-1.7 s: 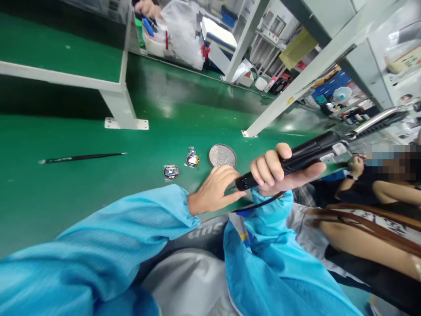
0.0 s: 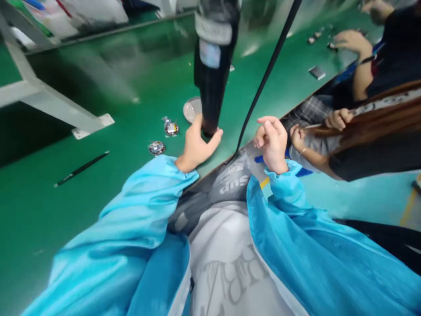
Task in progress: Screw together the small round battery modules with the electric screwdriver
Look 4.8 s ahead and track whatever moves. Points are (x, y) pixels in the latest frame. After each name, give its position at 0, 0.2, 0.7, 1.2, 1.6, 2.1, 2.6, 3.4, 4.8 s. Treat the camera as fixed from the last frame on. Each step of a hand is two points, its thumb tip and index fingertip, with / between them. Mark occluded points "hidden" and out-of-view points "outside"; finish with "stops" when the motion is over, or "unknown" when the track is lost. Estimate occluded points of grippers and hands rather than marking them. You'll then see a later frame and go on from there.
black electric screwdriver: (214, 63) (218, 82) (226, 87) (229, 72) (229, 85) (226, 95) (227, 89) (241, 44) (235, 113)
left hand: (222, 130)/(215, 120) (229, 141)/(221, 121) (235, 143)/(228, 129) (231, 139)/(222, 120) (231, 143)/(224, 128) (226, 140)/(220, 128) (220, 137)/(215, 119) (180, 141)/(178, 125) (156, 161)/(148, 140)
right hand: (264, 122)/(260, 121) (239, 163)/(240, 154) (222, 163)/(224, 163) (262, 136)/(259, 137) (287, 153)/(283, 149) (274, 124)/(268, 123) (239, 105)/(220, 92) (260, 27)/(218, 33) (170, 132)/(165, 131)

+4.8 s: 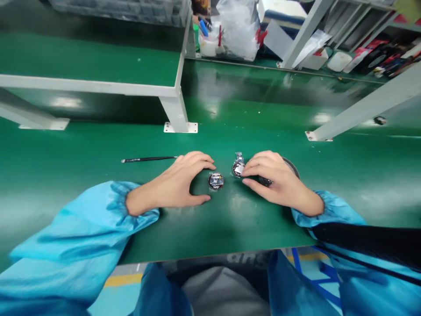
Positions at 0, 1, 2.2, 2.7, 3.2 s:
black electric screwdriver: (378, 242) (378, 242) (378, 242) (418, 148) (386, 166)
small round battery module: (216, 181) (231, 190) (233, 190) (246, 197) (253, 197)
left hand: (209, 194)/(216, 169) (228, 197)/(227, 184) (231, 197)/(238, 193) (243, 203)/(252, 199) (249, 203)/(258, 198)
right hand: (245, 181)/(241, 177) (237, 194)/(233, 189) unknown

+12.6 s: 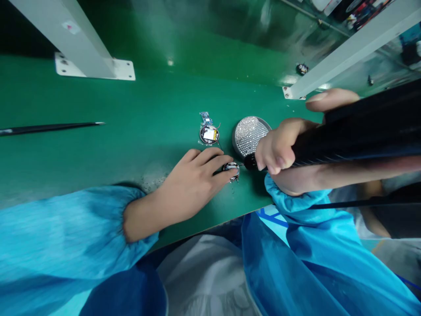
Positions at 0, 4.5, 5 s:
black electric screwdriver: hidden (402, 117) (385, 77)
small round battery module: (231, 171) (237, 179) (242, 182)
left hand: (227, 179)/(238, 173) (233, 186)/(240, 180) (232, 186)/(238, 178)

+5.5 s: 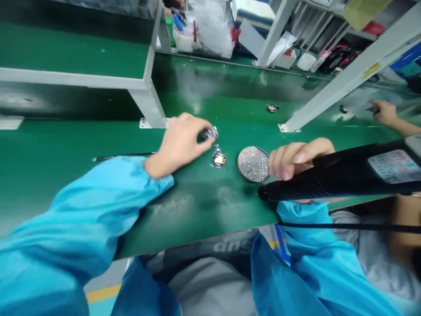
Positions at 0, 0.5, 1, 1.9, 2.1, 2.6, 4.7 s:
black electric screwdriver: (352, 173) (346, 196) (346, 196) (346, 196) (346, 196) (346, 196) (328, 122)
small round battery module: (210, 134) (180, 109) (180, 109) (180, 109) (180, 109) (180, 109) hidden
left hand: (212, 139)/(212, 133) (223, 173)/(213, 157) (221, 170)/(210, 159) (215, 172)/(214, 163) (216, 171)/(215, 161) (214, 169)/(216, 163) (221, 172)/(225, 169)
right hand: (304, 175)/(279, 158) (220, 152)/(216, 147) (216, 148)/(212, 142) (224, 165)/(222, 164) (224, 165)/(222, 163) (224, 166)/(218, 163) (384, 113)/(300, 112)

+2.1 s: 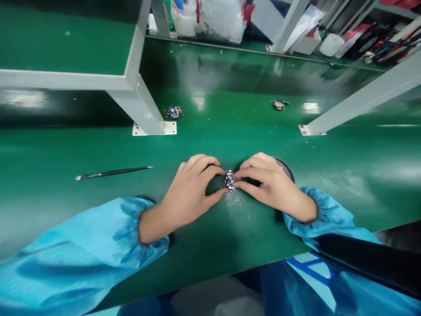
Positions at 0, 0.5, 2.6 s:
black electric screwdriver: (380, 261) (380, 261) outside
left hand: (226, 188)/(225, 176) (224, 186)/(225, 177) (232, 191)/(237, 186)

